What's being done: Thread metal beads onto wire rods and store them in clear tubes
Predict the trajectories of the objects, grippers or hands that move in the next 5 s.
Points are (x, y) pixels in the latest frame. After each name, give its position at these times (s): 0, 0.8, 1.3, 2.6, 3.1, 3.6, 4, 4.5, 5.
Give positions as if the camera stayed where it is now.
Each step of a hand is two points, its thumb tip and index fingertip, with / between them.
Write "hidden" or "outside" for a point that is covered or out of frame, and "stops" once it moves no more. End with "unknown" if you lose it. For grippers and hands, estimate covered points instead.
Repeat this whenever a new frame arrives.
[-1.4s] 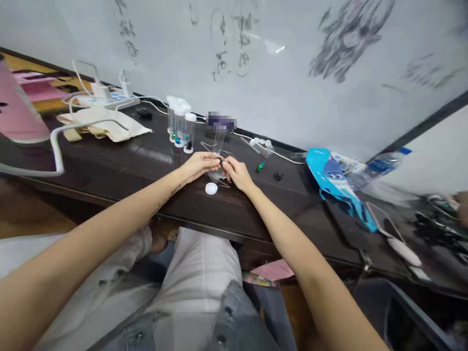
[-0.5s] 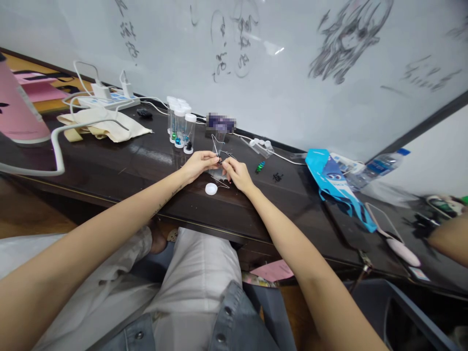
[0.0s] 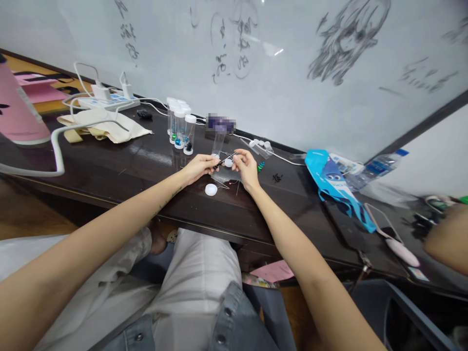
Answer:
clear plastic tube: (218, 142) (218, 142) (218, 142) (227, 153) (224, 154) (223, 154) (220, 148) (220, 144) (222, 149)
wire rod with black beads: (223, 161) (221, 161) (224, 163) (224, 154) (218, 156) (219, 156) (214, 152) stops
left hand: (222, 162)/(223, 165) (215, 152)/(212, 157) (214, 160)/(205, 141) (219, 162)/(223, 152) (215, 161)/(220, 152) (214, 159)/(219, 151) (213, 157)/(216, 148) (216, 157)/(216, 148) (215, 160)/(217, 151)
right hand: (235, 155)/(235, 153) (238, 152)/(236, 158) (242, 150)/(240, 157) (247, 149)/(243, 152) (242, 154)/(235, 152) (237, 156)/(230, 153) (234, 158)/(228, 147) (230, 159)/(230, 150) (229, 158)/(230, 153)

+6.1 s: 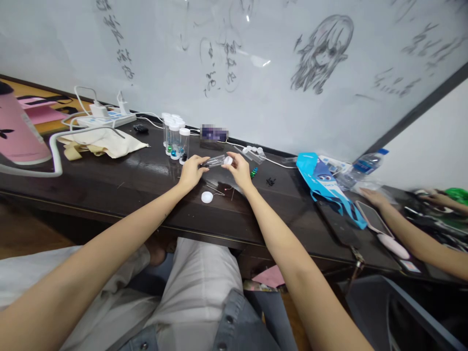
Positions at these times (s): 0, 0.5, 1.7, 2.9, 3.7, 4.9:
right hand: (223, 164)/(225, 153) (223, 163)/(222, 155) (223, 163)/(221, 158) (222, 159)/(228, 142) (236, 153)/(244, 136) (223, 163)/(223, 160)

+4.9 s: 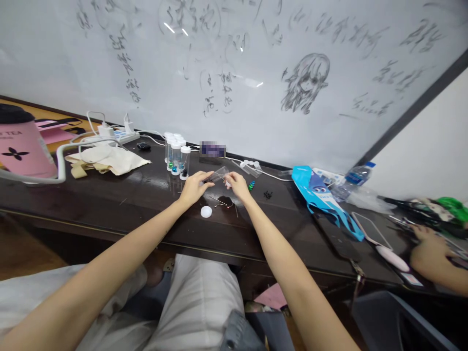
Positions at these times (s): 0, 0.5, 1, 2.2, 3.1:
white tube cap: (227, 183) (226, 184) hidden (227, 172) (226, 172)
right hand: (220, 178)/(221, 175) (224, 171)/(223, 169) (228, 171)/(229, 168) (224, 171)/(223, 166) (220, 174)/(221, 165)

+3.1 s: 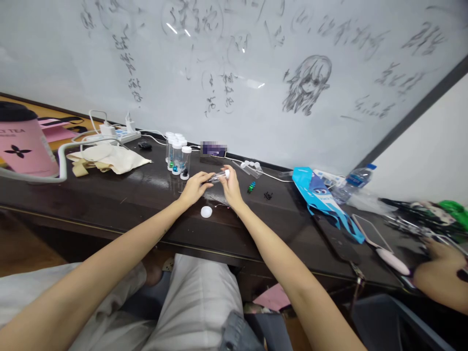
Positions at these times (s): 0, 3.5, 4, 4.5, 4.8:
clear plastic tube: (217, 176) (180, 168) stops
wire rod with black beads: (214, 178) (180, 174) stops
white tube cap: (227, 173) (180, 154) stops
white tube cap: hidden (252, 161) (239, 172) (220, 189) (221, 191)
right hand: (221, 174)/(222, 165) (250, 155)/(252, 153) (243, 153)/(245, 150) (221, 188)/(219, 181) (232, 192)/(229, 194)

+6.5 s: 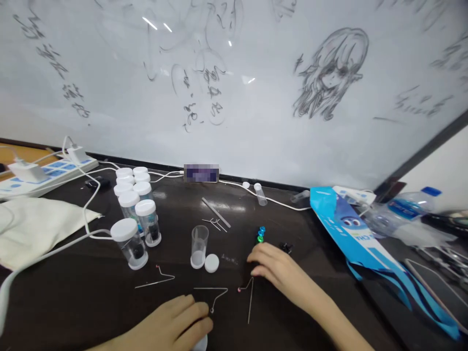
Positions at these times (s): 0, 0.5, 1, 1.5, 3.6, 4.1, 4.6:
green metal bead: (260, 239) (255, 245) (199, 313) (200, 315) (199, 313) stops
bent wire rod with pink tip: (251, 287) (251, 287) (248, 289) (244, 292) (209, 312) stops
small round white dish: (200, 342) outside stops
left hand: (185, 346)/(214, 325) (190, 346)/(199, 332) (185, 309)/(200, 308) (197, 317)/(208, 313) (199, 325)/(202, 312) (198, 322)/(200, 316) (198, 318)/(201, 314)
right hand: (250, 269)/(249, 265) (254, 247)/(253, 248) (218, 295)/(212, 284) (248, 278)/(248, 291) unknown

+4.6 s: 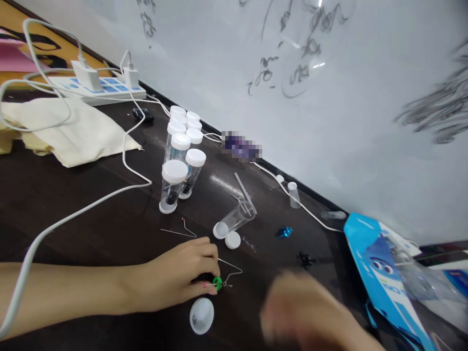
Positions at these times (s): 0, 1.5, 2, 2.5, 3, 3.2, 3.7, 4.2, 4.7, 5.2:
small round white dish: (201, 316) (201, 316) (204, 313) (203, 308) stops
left hand: (215, 289)/(219, 287) (201, 339)/(204, 292) (200, 321)/(213, 310) (199, 315)/(206, 310) (200, 314)/(211, 310) stops
right hand: (261, 277)/(255, 264) (257, 252)/(249, 244) (252, 271)/(251, 273) (233, 331)/(213, 310) (225, 321)/(213, 317) (226, 319)/(212, 316) (227, 318)/(211, 317) (234, 306)/(216, 314) (233, 311)/(217, 316) (232, 314)/(215, 316)

